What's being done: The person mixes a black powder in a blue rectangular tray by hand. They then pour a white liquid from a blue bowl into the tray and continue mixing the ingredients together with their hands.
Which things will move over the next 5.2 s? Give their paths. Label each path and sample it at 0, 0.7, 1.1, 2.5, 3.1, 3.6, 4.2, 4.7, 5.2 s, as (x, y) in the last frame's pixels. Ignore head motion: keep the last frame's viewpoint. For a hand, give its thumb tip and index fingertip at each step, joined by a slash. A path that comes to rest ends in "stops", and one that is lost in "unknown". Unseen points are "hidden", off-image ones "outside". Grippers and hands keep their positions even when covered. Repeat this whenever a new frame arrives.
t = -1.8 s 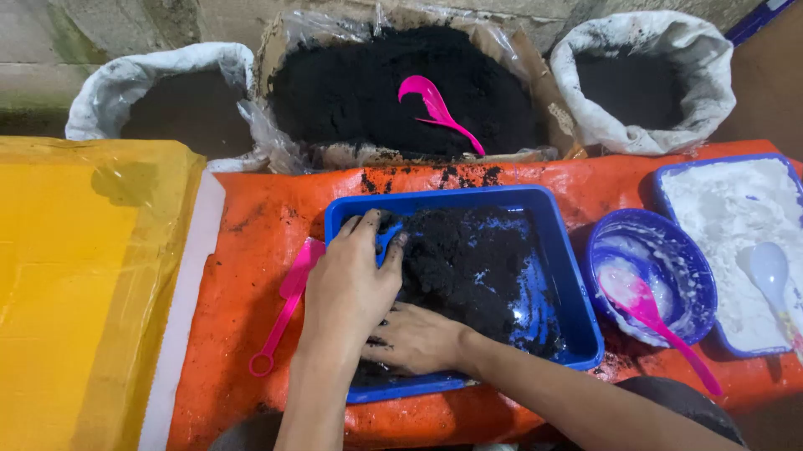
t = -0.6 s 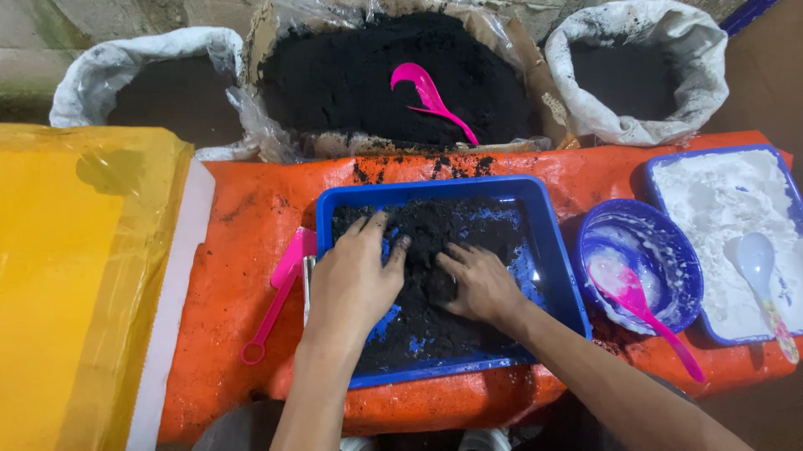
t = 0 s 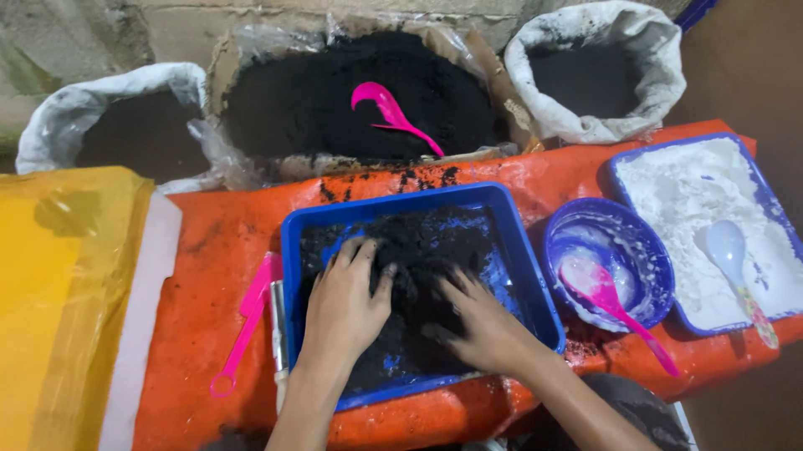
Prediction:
damp black powder mixture: (408, 291) (422, 289) (415, 290) (388, 292) (387, 291) (401, 287) (394, 289) (376, 298) (376, 292)
left hand: (391, 268)/(380, 244) (438, 307)/(436, 267) (429, 300)/(429, 277) (373, 247)/(349, 232) (367, 251)/(348, 231) (375, 256)/(355, 234) (332, 243)/(323, 231) (287, 226)/(286, 214) (297, 230)/(296, 218)
right hand: (426, 335)/(430, 275) (479, 287)/(467, 271) (456, 303)/(447, 261) (377, 292)/(378, 250) (386, 307)/(382, 249) (367, 361)/(365, 305) (346, 288)/(358, 287) (320, 305)/(317, 247) (371, 330)/(344, 287)

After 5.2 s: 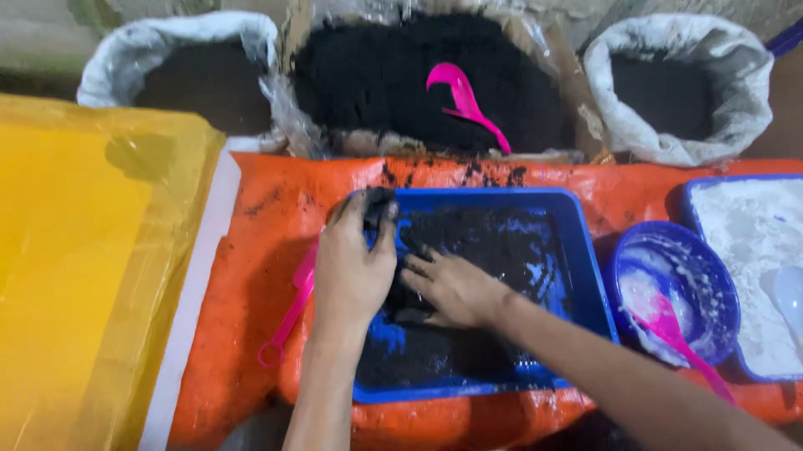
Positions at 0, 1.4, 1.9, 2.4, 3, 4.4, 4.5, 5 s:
damp black powder mixture: (445, 286) (472, 282) (474, 284) (481, 283) (489, 284) (483, 283) stops
left hand: (388, 209)/(385, 196) (480, 267)/(466, 242) (477, 263)/(459, 238) (490, 249)/(476, 232) (469, 253)/(474, 248) (482, 275)/(473, 265) (486, 270)/(470, 259) (476, 258)/(463, 241)
right hand: (424, 322)/(401, 274) (468, 347)/(481, 287) (482, 310)/(489, 306) (500, 286)/(504, 285) (515, 280)/(514, 227) (522, 265)/(523, 243) (535, 252)/(530, 246) (505, 265)/(503, 262)

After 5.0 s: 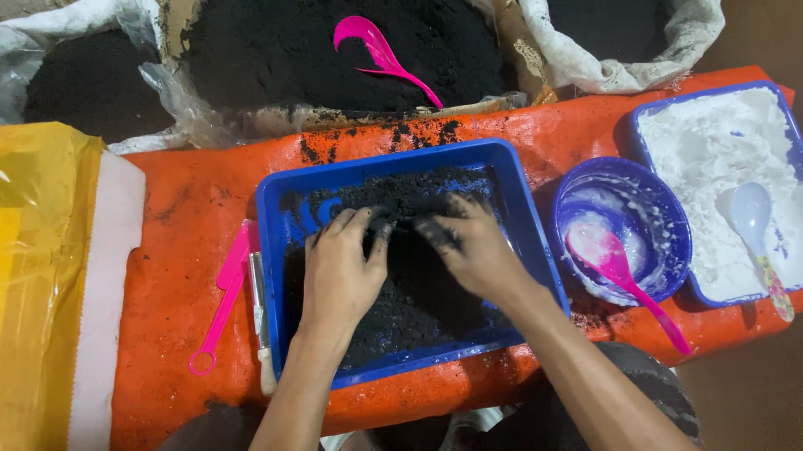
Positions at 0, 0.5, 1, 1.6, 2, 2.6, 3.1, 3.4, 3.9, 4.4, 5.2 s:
damp black powder mixture: (401, 257) (401, 254) (382, 257) (388, 273) (412, 287) (401, 263) (392, 278) (396, 286) (409, 283) (385, 285) (385, 279)
left hand: (391, 230)/(380, 214) (377, 230)/(371, 213) (354, 225)/(343, 209) (350, 230)/(342, 203) (381, 219)/(372, 186) (379, 230)/(366, 200) (337, 221)/(318, 159) (324, 213)/(309, 159) (329, 217)/(304, 163) (342, 222)/(325, 171) (352, 239)/(337, 211)
right hand: (422, 234)/(421, 230) (434, 215)/(433, 202) (391, 283)/(380, 232) (365, 258)/(376, 235) (380, 216)/(388, 213) (421, 332)/(398, 279) (380, 229)/(384, 190) (339, 239)/(340, 220) (458, 270)/(437, 227) (399, 250)/(409, 218) (356, 285)/(381, 266)

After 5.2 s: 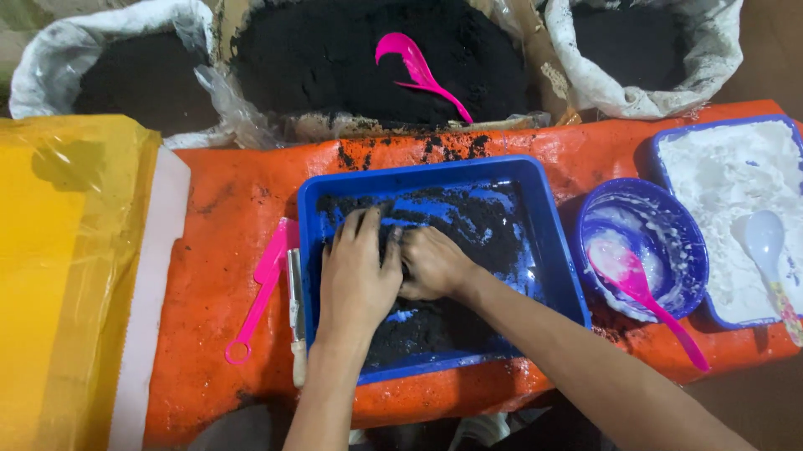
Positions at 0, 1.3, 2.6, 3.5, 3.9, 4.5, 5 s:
damp black powder mixture: (420, 278) (424, 273) (408, 272) (411, 261) (421, 268) (417, 270) (410, 259)
left hand: (398, 237)/(383, 210) (400, 252)/(394, 209) (386, 243)/(356, 202) (376, 227)/(369, 199) (420, 270)/(402, 246) (440, 305)/(418, 243) (395, 304)/(397, 216)
right hand: (389, 284)/(413, 267) (429, 266)/(437, 274) (434, 275)/(437, 237) (379, 259)/(386, 239) (475, 297)/(456, 258) (441, 234)/(439, 206) (423, 308)/(416, 255)

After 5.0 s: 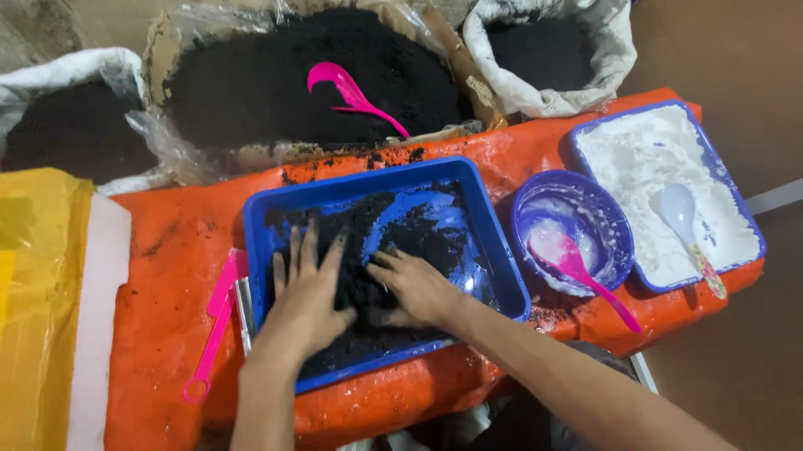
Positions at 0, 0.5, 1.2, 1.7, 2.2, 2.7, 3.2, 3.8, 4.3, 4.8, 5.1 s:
round blue bowl: (572, 233) (572, 233) (572, 233) (572, 233) (572, 233) (572, 233) (572, 233) (561, 198) (419, 216) (378, 213) (381, 215)
pink plastic spoon coated with white paste: (572, 264) (572, 264) (572, 264) (572, 264) (572, 264) (572, 264) (572, 264) (572, 224) (445, 239) (423, 204) (419, 173)
damp black powder mixture: (364, 276) (353, 272) (322, 299) (301, 266) (315, 272) (380, 294) (381, 445) stops
left hand: (351, 320)/(342, 236) (341, 288)/(337, 233) (322, 248)/(319, 221) (299, 239)/(292, 218) (312, 246)/(305, 226) (355, 247)/(338, 226) (543, 213)/(528, 196) (536, 198)/(530, 209) (361, 252)/(329, 224) (310, 263)/(309, 252) (332, 271)/(313, 253)
right hand: (380, 320)/(367, 270) (358, 266)/(374, 255) (384, 317)/(364, 270) (331, 335)/(325, 310) (334, 274)/(334, 244) (426, 291)/(412, 245) (472, 266)/(472, 242) (490, 294)/(488, 279) (528, 282)/(539, 248) (474, 239)/(479, 216) (456, 219)/(457, 199)

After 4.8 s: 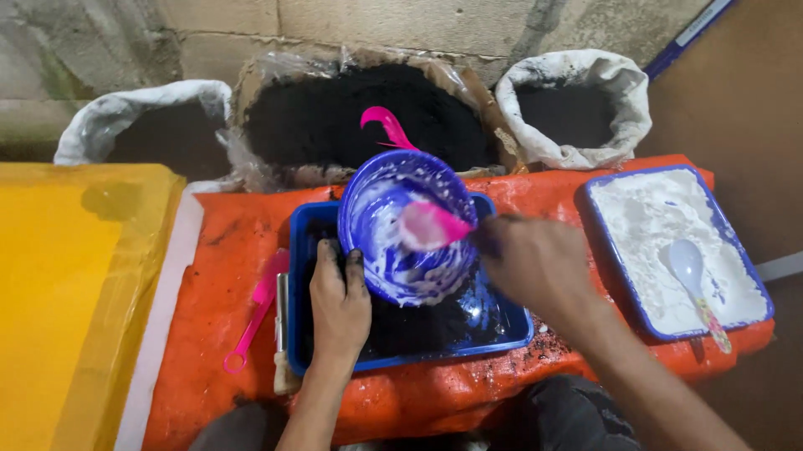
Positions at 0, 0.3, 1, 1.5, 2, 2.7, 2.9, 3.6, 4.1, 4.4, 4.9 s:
round blue bowl: (408, 228) (410, 231) (423, 246) (418, 252) (413, 241) (411, 243) (409, 236) (408, 244) (408, 232) (409, 227) (411, 217)
pink plastic spoon coated with white paste: (445, 227) (445, 200) (413, 242) (412, 255) (416, 204) (416, 222) (415, 272) (444, 239) (431, 268) (435, 244) (413, 238)
left hand: (351, 255)/(350, 249) (367, 266)/(352, 251) (372, 270)/(359, 266) (365, 276)/(358, 276) (358, 274)/(355, 268) (359, 275)/(354, 273) (352, 274)/(347, 270) (375, 286)/(361, 271) (364, 279)/(356, 266) (351, 279)/(348, 264) (343, 265)/(340, 252)
right hand: (484, 254)/(491, 236) (471, 235)/(473, 219) (469, 256)/(459, 251) (465, 265)/(454, 266) (468, 227)/(461, 222) (472, 245)/(458, 239) (468, 278)/(464, 281) (502, 252)/(492, 248) (484, 313)/(478, 288) (490, 276)/(479, 259) (467, 246)/(461, 245)

